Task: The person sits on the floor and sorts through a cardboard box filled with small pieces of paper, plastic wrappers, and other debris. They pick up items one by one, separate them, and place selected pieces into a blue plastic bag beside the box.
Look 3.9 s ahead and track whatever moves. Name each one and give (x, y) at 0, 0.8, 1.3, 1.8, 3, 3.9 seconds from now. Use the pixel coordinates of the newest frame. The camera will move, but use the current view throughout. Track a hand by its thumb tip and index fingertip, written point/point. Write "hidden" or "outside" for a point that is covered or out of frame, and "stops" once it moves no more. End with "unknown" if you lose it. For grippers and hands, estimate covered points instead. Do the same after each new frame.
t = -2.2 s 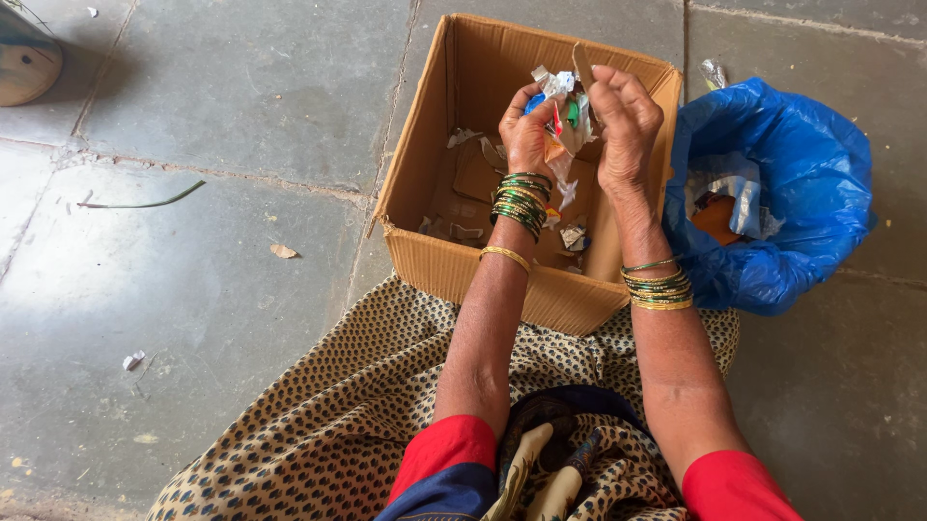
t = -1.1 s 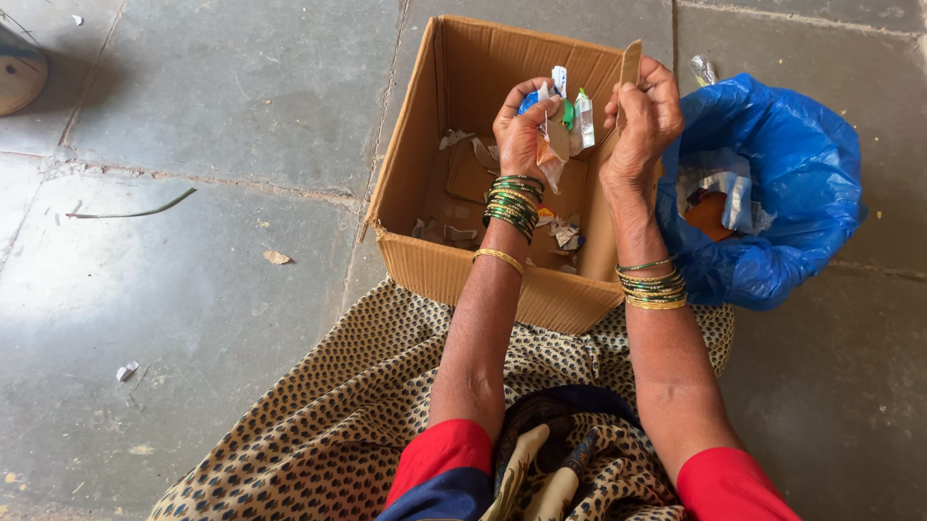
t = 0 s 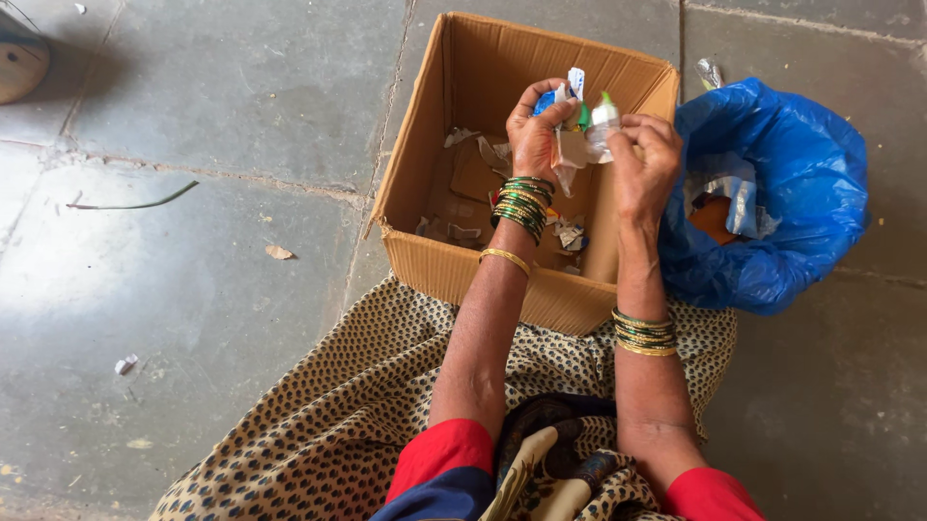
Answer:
bunch of paper and wrapper scraps: (566, 124) (565, 125) (557, 118) (560, 118) (561, 105) (561, 111)
yellow and clear plastic wrapper: (562, 168) (567, 156) (563, 145) (567, 143) (579, 120) (566, 142)
left hand: (571, 101)/(560, 85) (568, 106)/(561, 90) (555, 103)/(547, 91) (560, 97)/(551, 82) stops
right hand: (617, 135)/(619, 140) (757, 168)/(784, 165) (562, 170)/(575, 141) (580, 153)/(585, 148) (603, 146)/(603, 134) (584, 161)/(585, 155)

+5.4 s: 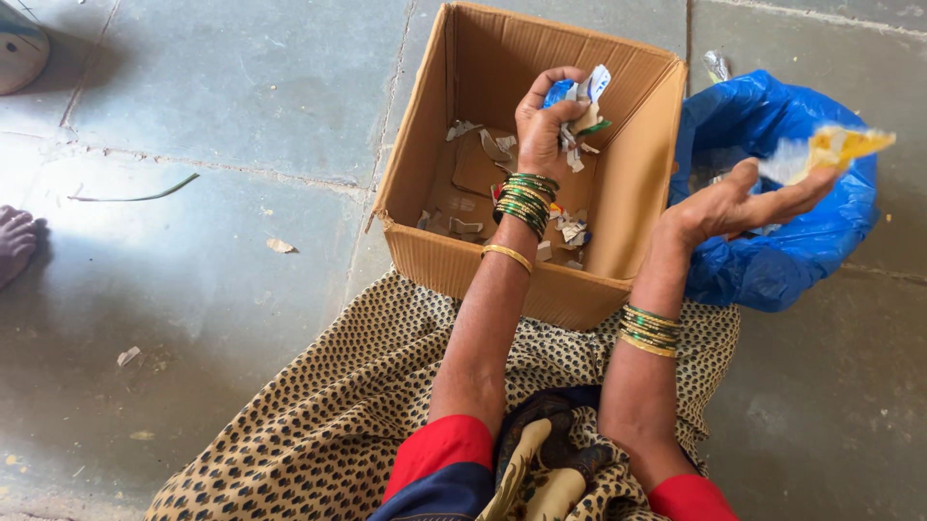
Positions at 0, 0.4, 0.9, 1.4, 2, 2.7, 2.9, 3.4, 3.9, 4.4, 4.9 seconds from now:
bunch of paper and wrapper scraps: (577, 113) (600, 125) (609, 133) (618, 142) (629, 150) (627, 151) (622, 140) (616, 135) (612, 136) (605, 130) (626, 139)
yellow and clear plastic wrapper: (826, 151) (765, 228) stops
white printed wrapper strip: (597, 82) (635, 110) (712, 135) hidden hidden hidden hidden hidden hidden hidden hidden
small white paper scrap: hidden hidden hidden (630, 140) (644, 153) (728, 163) hidden hidden hidden hidden hidden
green and brown cardboard scrap: (592, 127) (611, 147) (619, 153) (623, 169) (631, 176) (632, 177) (634, 159) (630, 154) (638, 151) (685, 157) (736, 222)
blue plastic wrapper: (559, 94) (594, 109) (602, 115) (616, 129) (630, 139) (629, 138) (619, 123) (613, 119) (607, 116) (602, 114) (622, 129)
left hand: (582, 105)/(576, 73) (607, 129)/(617, 104) (613, 140)/(629, 103) (631, 153)/(638, 118) (638, 167)/(648, 132) (642, 164)/(651, 131) (641, 137)/(643, 117) (635, 125)/(636, 112) (628, 118)/(630, 107) (620, 131)/(624, 102) (623, 160)/(650, 111)
right hand: (754, 162)/(829, 167) (665, 125)/(661, 122) (739, 152)/(740, 144) (689, 145)/(694, 142) (701, 151)/(701, 146) (745, 167)/(744, 157) (760, 169)/(761, 165) (633, 155)/(645, 155) (644, 166)/(652, 160) (718, 169)/(731, 159) (758, 186)/(781, 164)

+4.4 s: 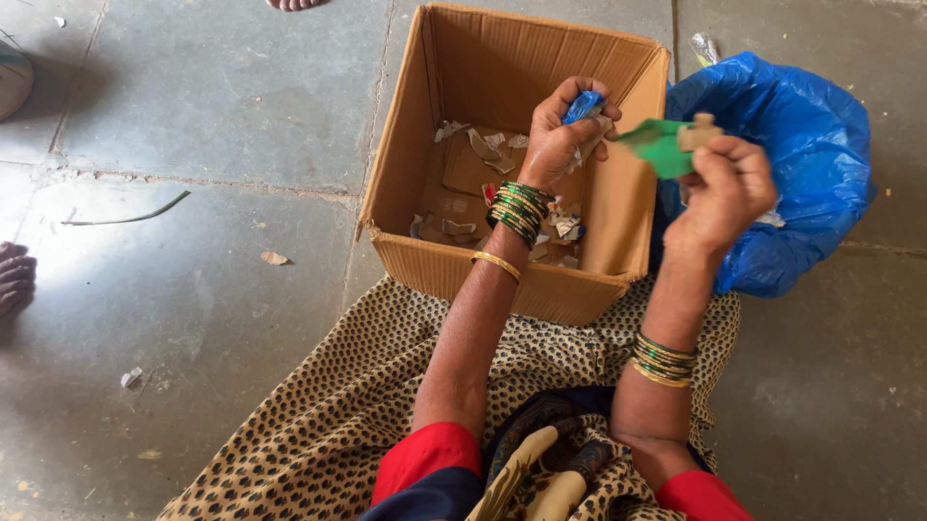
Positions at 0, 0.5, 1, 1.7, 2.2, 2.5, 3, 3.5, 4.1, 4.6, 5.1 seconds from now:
bunch of paper and wrapper scraps: (587, 123) (607, 131) (624, 161) (614, 152) (614, 156) (609, 151) (594, 142) (590, 137) (739, 130) hidden hidden
green and brown cardboard scrap: (668, 145) (717, 206) stops
blue plastic wrapper: (582, 107) (603, 121) (637, 153) (727, 204) hidden hidden hidden hidden hidden hidden hidden
clear plastic strip: hidden hidden hidden (637, 147) (634, 161) (668, 142) hidden hidden hidden hidden hidden
left hand: (602, 123)/(603, 93) (606, 152)/(629, 101) (629, 182)/(660, 134) (622, 167)/(645, 116) (625, 175)/(651, 127) (616, 170)/(646, 130) (562, 85)/(607, 90) (556, 83)/(605, 89) (575, 72)/(610, 91) (505, 78)/(546, 79) (539, 101)/(519, 93)
right hand: (703, 155)/(715, 143) (745, 169)/(767, 144) (662, 158)/(668, 151) (758, 173)/(785, 158) (658, 163)/(664, 162) (711, 163)/(713, 166) (727, 170)/(764, 148) (579, 158)/(614, 130) (721, 143)/(731, 145) (630, 195)/(649, 150) (637, 198)/(645, 148)

